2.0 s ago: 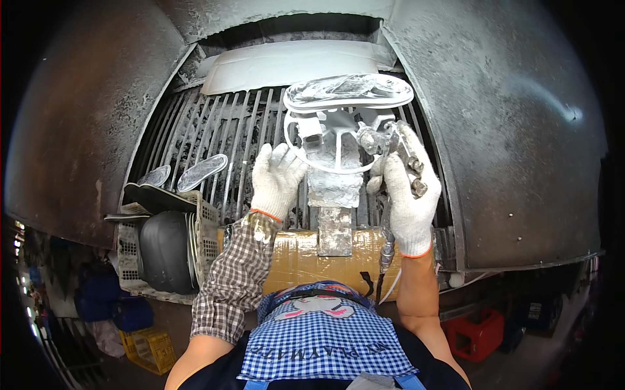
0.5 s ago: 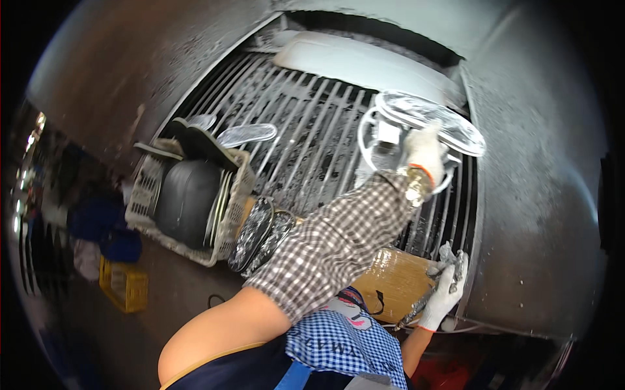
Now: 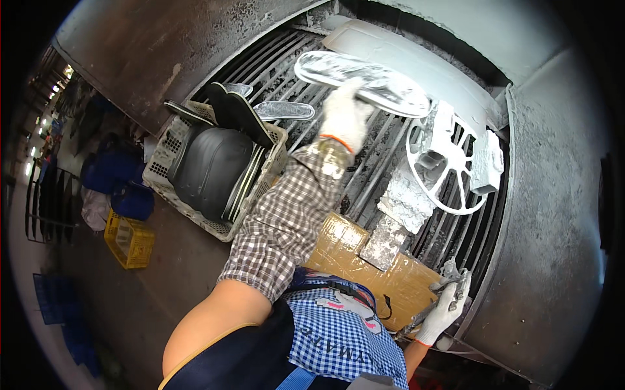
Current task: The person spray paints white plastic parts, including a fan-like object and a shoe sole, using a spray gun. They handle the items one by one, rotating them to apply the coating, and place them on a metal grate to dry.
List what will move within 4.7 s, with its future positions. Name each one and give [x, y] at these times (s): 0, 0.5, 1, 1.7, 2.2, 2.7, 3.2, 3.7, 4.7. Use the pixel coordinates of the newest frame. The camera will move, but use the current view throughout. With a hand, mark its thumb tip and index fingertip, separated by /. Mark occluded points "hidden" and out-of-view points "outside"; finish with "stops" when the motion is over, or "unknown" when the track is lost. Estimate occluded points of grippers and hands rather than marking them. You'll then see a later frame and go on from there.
metal spray gun: [452, 280] [450, 276] [445, 271] [427, 260] [428, 258] [426, 258] [428, 256] [419, 272] [438, 270]
white-edged film-covered shoe sole: [361, 83] [341, 161] [332, 138] stops
film-covered shoe sole: hidden hidden hidden hidden [287, 218] [350, 208] [387, 227] [402, 227] [416, 240]
left hand: [356, 80]/[360, 77] [337, 155]/[340, 153] [341, 182]/[342, 175] [304, 171]/[301, 172] [300, 177]/[303, 173] [324, 199]/[327, 178] [362, 227]/[366, 210] [363, 225]/[374, 216] [384, 233]/[393, 223]
right hand: [453, 284]/[466, 271] [450, 281]/[466, 269] [445, 275]/[456, 262] [433, 257]/[444, 243] [433, 256]/[443, 243] [428, 253]/[445, 236] [421, 261]/[444, 241] [407, 282]/[432, 261] [427, 270]/[462, 249]

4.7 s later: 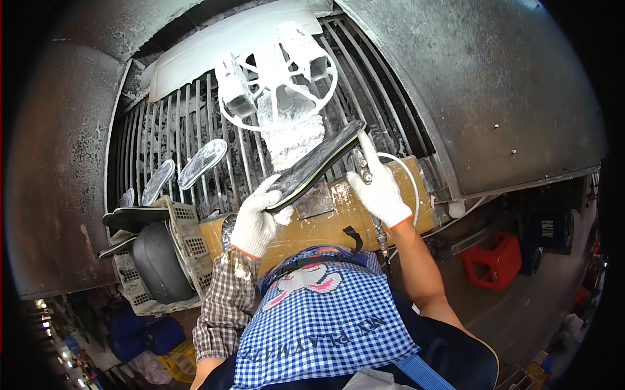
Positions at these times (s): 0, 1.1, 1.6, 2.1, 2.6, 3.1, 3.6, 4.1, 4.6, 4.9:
metal spray gun: [361, 168] [372, 198] [373, 196] [374, 194] [374, 183] [287, 99] [294, 84] [322, 78] [327, 75] [355, 65]
white spoked turntable wheel: [276, 81] [276, 81] [276, 81] [276, 81] [276, 81] [267, 91] [271, 94] [271, 88] [272, 85] [275, 84]
film-covered shoe sole: [314, 166] [261, 39] [256, 40] [257, 44] [259, 46] [262, 46] stops
left hand: [275, 192]/[284, 174] [202, 61]/[199, 40] [197, 56]/[200, 42] [203, 60]/[208, 52] [186, 85]/[185, 80] [270, 141]/[274, 122] [275, 134]/[284, 120] [275, 132]/[286, 123] stops
right hand: [352, 176]/[363, 130] [363, 211]/[368, 181] [364, 208]/[369, 178] [366, 205]/[371, 175] [366, 191]/[371, 164] [277, 119]/[277, 78] [286, 101]/[290, 64] [313, 88]/[322, 55] [324, 86]/[328, 58] [350, 67]/[354, 44]

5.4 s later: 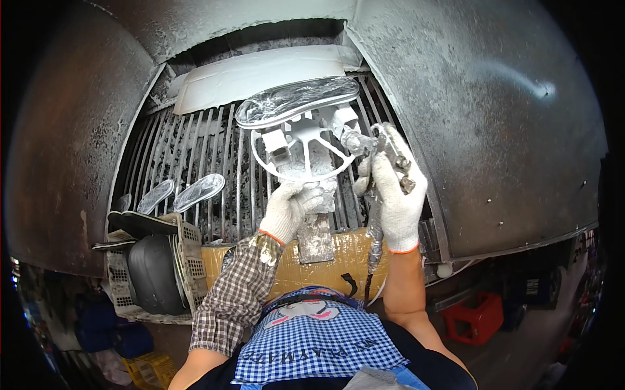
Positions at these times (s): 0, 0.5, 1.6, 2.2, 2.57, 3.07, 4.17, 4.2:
metal spray gun: [379, 151] [408, 142] [413, 182] [375, 178] [391, 157] [369, 170] [353, 161] [348, 161]
left hand: [297, 184]/[305, 178] [282, 184]/[292, 177] [292, 190]/[301, 174] [255, 176]/[266, 168] [248, 171]/[258, 165] [240, 163]/[248, 157] [283, 186]/[294, 174] [282, 186]/[294, 175]
right hand: [376, 157]/[381, 130] [407, 142]/[410, 122] [415, 194]/[418, 163] [378, 187]/[379, 155] [388, 161]/[391, 135] [372, 179]/[377, 146] [357, 173]/[365, 139] [349, 175]/[357, 139]

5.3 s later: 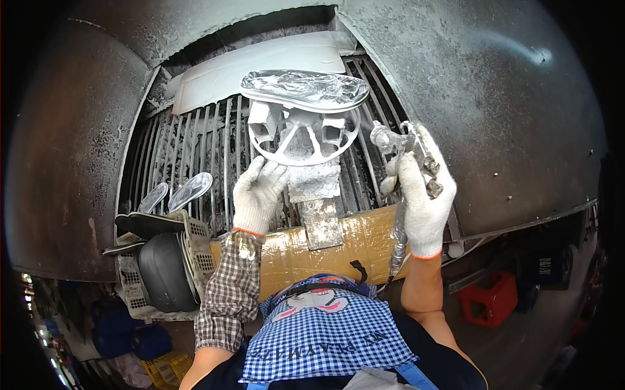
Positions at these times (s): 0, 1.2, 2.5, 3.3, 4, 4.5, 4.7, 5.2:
metal spray gun: [406, 148] [420, 164] [394, 119] [391, 175] [405, 223] [390, 220] [390, 220] [385, 220]
film-covered shoe sole: [305, 91] [300, 93] [288, 88] [289, 84] [290, 84] [180, 147] [220, 186] [224, 183]
left hand: [253, 166]/[266, 156] [266, 167]/[278, 155] [275, 176]/[284, 159] [284, 160]/[285, 149] [299, 76]/[304, 79] [183, 142]/[184, 139] [225, 183]/[224, 180] [230, 191]/[244, 194]
right hand: [406, 157]/[411, 129] [423, 176]/[426, 143] [394, 125]/[400, 99] [390, 184]/[397, 156] [402, 223]/[411, 203] [387, 224]/[395, 203] [387, 224]/[392, 205] [382, 224]/[389, 204]

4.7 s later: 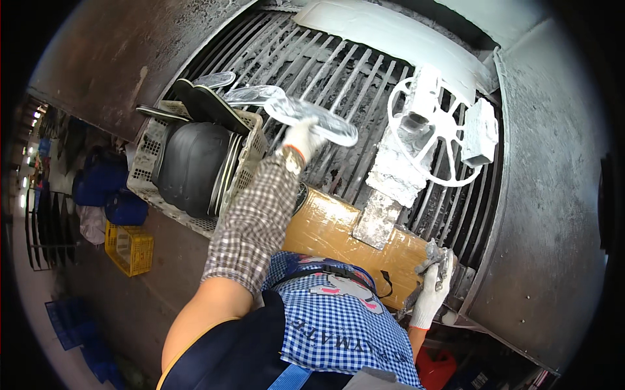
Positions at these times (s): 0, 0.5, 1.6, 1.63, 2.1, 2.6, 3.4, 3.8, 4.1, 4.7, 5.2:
metal spray gun: [437, 263] [435, 261] [433, 267] [433, 267] [419, 266] [412, 252] [444, 267] [446, 271] [445, 274] [447, 274] [472, 251]
film-covered shoe sole: [311, 119] [313, 118] [339, 126] stops
black film-covered shoe sole: [299, 199] hidden [312, 187] [323, 184] [393, 204] [413, 217] [429, 202] [464, 92] [456, 85] [453, 89] [452, 91]
left hand: [317, 119]/[313, 114] [310, 127]/[319, 138] [312, 173]/[313, 158] [318, 171]/[322, 153] [366, 202]/[377, 186] [377, 213]/[400, 207] [395, 188]/[397, 157] [423, 43]/[417, 27] [423, 42]/[416, 26] [418, 50]/[408, 39] [364, 92]/[351, 77]
right hand: [435, 266]/[447, 252] [433, 263]/[446, 250] [429, 272]/[441, 256] [429, 272]/[441, 257] [414, 266]/[431, 250] [401, 253]/[427, 231] [439, 266]/[452, 253] [439, 272]/[456, 262] [439, 272]/[454, 262] [441, 274]/[454, 263] [468, 257]/[484, 235]

